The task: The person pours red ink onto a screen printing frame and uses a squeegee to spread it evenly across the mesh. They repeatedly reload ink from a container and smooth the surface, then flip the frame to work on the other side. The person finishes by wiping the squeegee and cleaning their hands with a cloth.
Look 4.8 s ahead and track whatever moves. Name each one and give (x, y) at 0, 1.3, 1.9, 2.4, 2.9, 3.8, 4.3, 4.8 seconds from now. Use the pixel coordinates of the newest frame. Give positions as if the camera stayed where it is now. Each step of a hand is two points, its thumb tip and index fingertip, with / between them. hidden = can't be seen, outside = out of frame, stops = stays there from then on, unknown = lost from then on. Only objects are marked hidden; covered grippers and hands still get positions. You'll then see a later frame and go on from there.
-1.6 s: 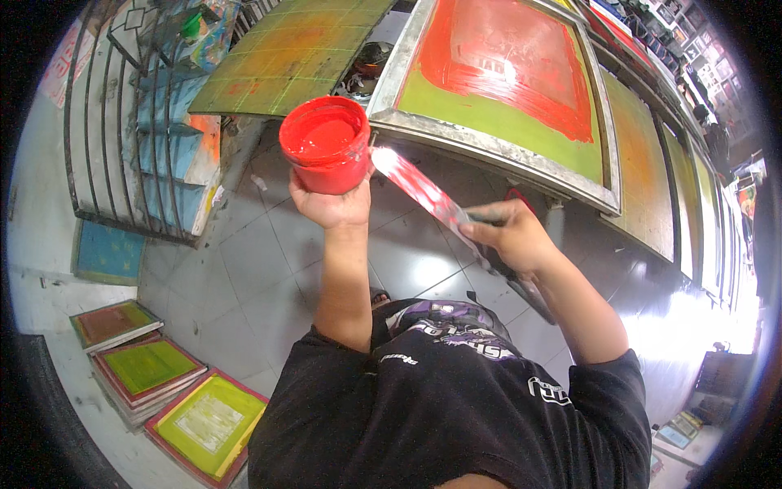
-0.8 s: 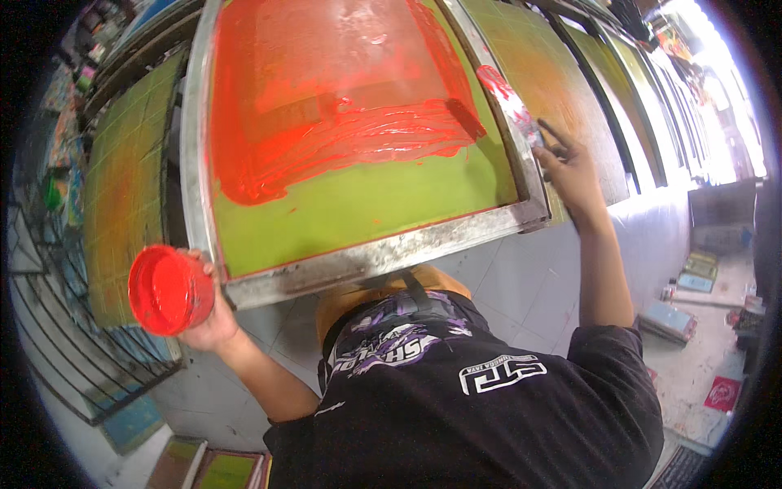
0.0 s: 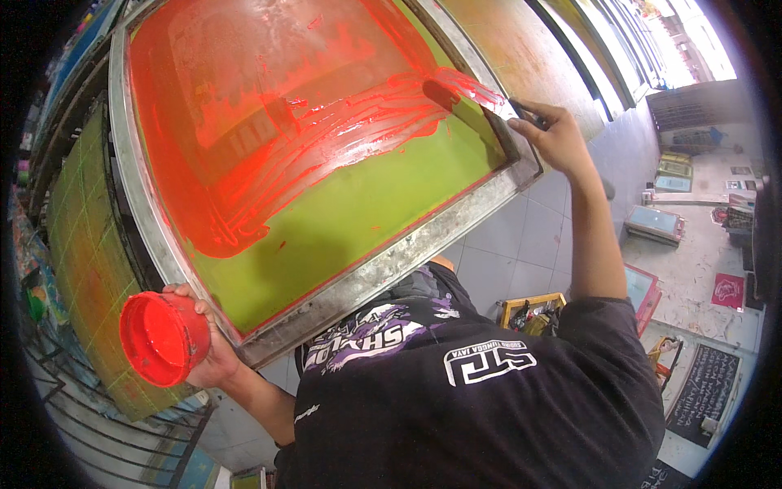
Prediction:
long metal ink spatula: (503, 105) (429, 103) (509, 68) (476, 44) (443, 63) (488, 67) (447, 74) (500, 59)
left hand: (151, 353)/(151, 295) (155, 369)/(150, 302) (154, 362)/(148, 299) stops
right hand: (514, 123)/(515, 103) (435, 111)/(420, 91) (506, 80)/(498, 61) (473, 57)/(460, 44) (452, 75)/(434, 56) (486, 81)/(473, 63) (444, 87)/(430, 68) (499, 71)/(486, 52)

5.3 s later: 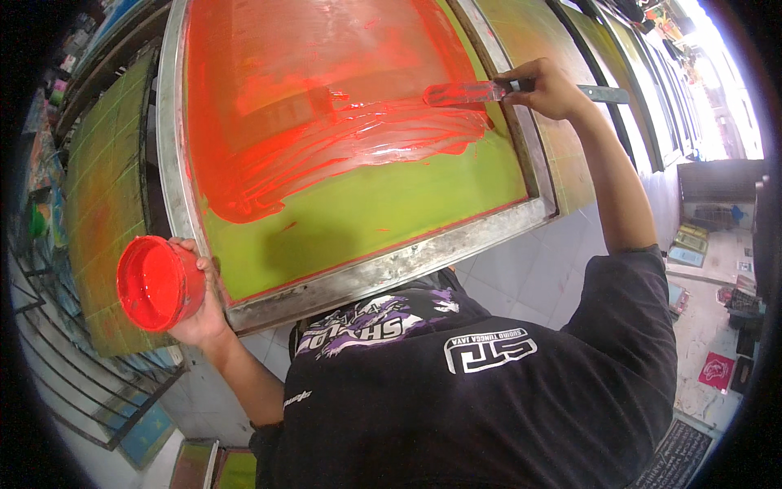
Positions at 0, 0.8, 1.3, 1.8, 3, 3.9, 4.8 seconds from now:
red ink tub: (159, 284) (164, 280) (168, 275) (169, 273) (199, 242) (167, 257) (159, 262)
long metal ink spatula: (513, 87) (435, 102) (357, 145) (356, 107) (250, 101) (269, 114) (444, 162)
left hand: (141, 301)/(152, 244) (145, 309)/(152, 249) (145, 308)/(155, 248) (147, 307)/(156, 246) (156, 272)/(160, 231) (137, 294)/(145, 230) (143, 286)/(152, 228)
right hand: (508, 100)/(498, 82) (437, 114)/(427, 100) (355, 159)/(346, 141) (353, 125)/(346, 100) (271, 100)/(214, 92) (323, 114)/(264, 112) (448, 156)/(445, 126)

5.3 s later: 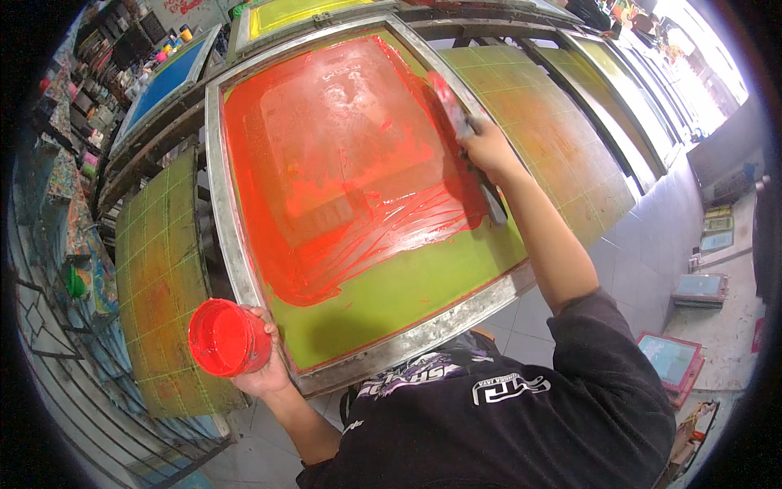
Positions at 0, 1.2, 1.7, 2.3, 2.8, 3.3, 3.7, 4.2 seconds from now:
long metal ink spatula: (464, 137) (441, 160) (432, 200) (415, 254) (431, 229) (516, 233) (518, 237) (415, 201)
right hand: (459, 138)/(465, 117) (457, 177)/(447, 152) (462, 214)/(441, 189) (444, 269)/(420, 245) (449, 258)/(434, 226) (517, 251)/(521, 224) (520, 253)/(523, 225) (437, 218)/(422, 191)

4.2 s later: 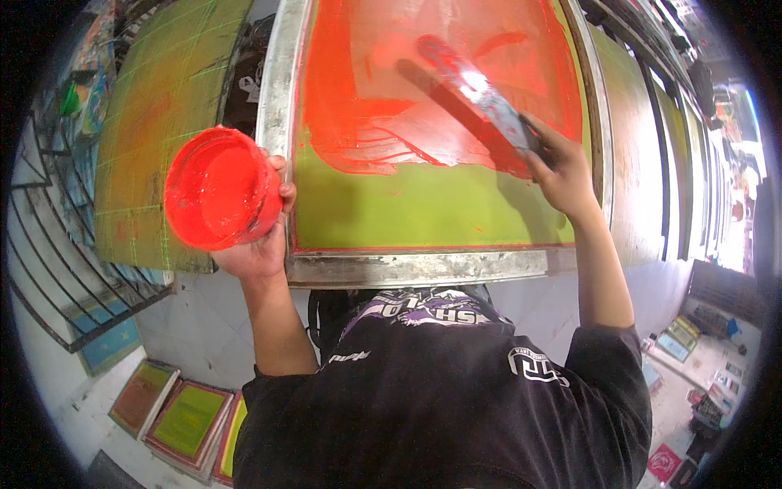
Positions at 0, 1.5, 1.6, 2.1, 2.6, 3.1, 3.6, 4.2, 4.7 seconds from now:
red ink tub: (222, 189) (214, 202) (216, 202) (223, 198) (356, 143) (379, 149) (361, 124) (394, 116) (360, 117)
long metal ink spatula: (511, 125) (576, 138) (584, 140) (581, 159) (506, 146) (477, 189) (535, 241) (485, 162) (501, 215)
left hand: (183, 209)/(226, 144) (186, 216)/(218, 153) (189, 214)/(221, 153) (196, 204)/(237, 146) (305, 152)/(346, 116) (312, 164)/(345, 114) (287, 144)/(328, 91) (313, 122)/(367, 75) (298, 130)/(337, 89)
right hand: (524, 155)/(523, 119) (594, 142)/(560, 114) (600, 149)/(570, 120) (590, 163)/(569, 141) (524, 193)/(521, 143) (504, 229)/(495, 182) (558, 282)/(556, 237) (520, 225)/(500, 178) (525, 270)/(511, 226)

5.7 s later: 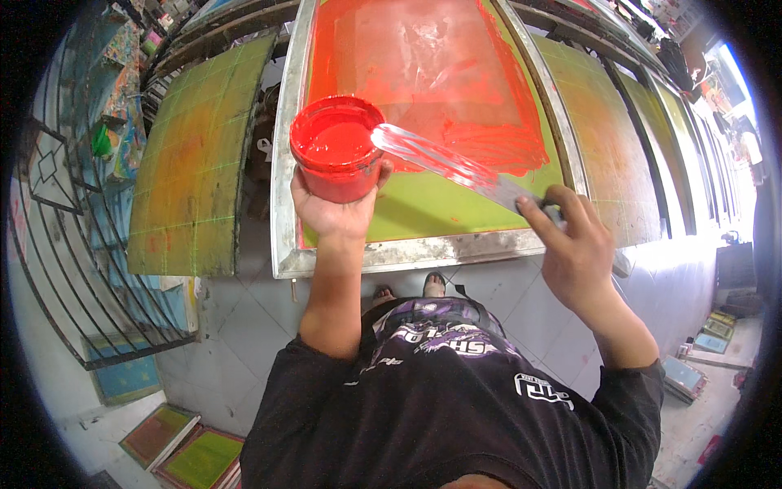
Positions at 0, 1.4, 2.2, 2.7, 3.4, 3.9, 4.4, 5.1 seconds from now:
red ink tub: (338, 148) (629, 294) (664, 235) (670, 227) (656, 214) (655, 206) stops
long metal ink spatula: (507, 193) (628, 345) (669, 246) (667, 221) (647, 199) (669, 209) (676, 213) (603, 109)
left hand: (289, 161)/(328, 123) (583, 269)/(607, 242) (626, 212)/(640, 216) (629, 221)/(627, 219) (620, 232)/(613, 226) (494, 247)/(477, 253) (413, 249)/(391, 259) (284, 180)/(256, 178)
right hand: (557, 229)/(524, 199) (616, 370)/(629, 349) (645, 269)/(653, 248) (647, 248)/(652, 223) (635, 225)/(636, 204) (656, 223)/(658, 213) (671, 231)/(671, 220) (595, 110)/(591, 109)

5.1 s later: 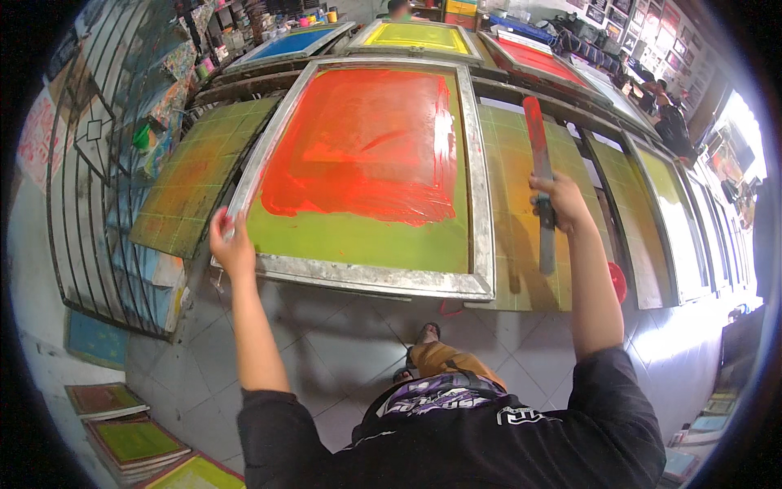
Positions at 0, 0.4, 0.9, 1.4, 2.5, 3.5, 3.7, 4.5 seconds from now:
long metal ink spatula: (542, 177) (497, 123) (497, 124) (498, 62) (322, 43) hidden hidden (203, 157)
metal screen printing frame with red ink: (369, 159) (362, 168) (374, 173) (352, 134) (80, 120) (55, 259) (89, 322) (144, 290)
left hand: (240, 214)/(224, 208) (258, 149)/(243, 145) (288, 136)/(276, 135) (253, 125)/(253, 130) (64, 209)/(71, 195) (152, 267)/(185, 247) (164, 364)/(168, 366) (107, 332)/(97, 326)
right hand: (531, 178)/(532, 179) (477, 133)/(489, 138) (482, 139)/(501, 141) (482, 78)/(497, 70) (264, 77)/(294, 66) unknown

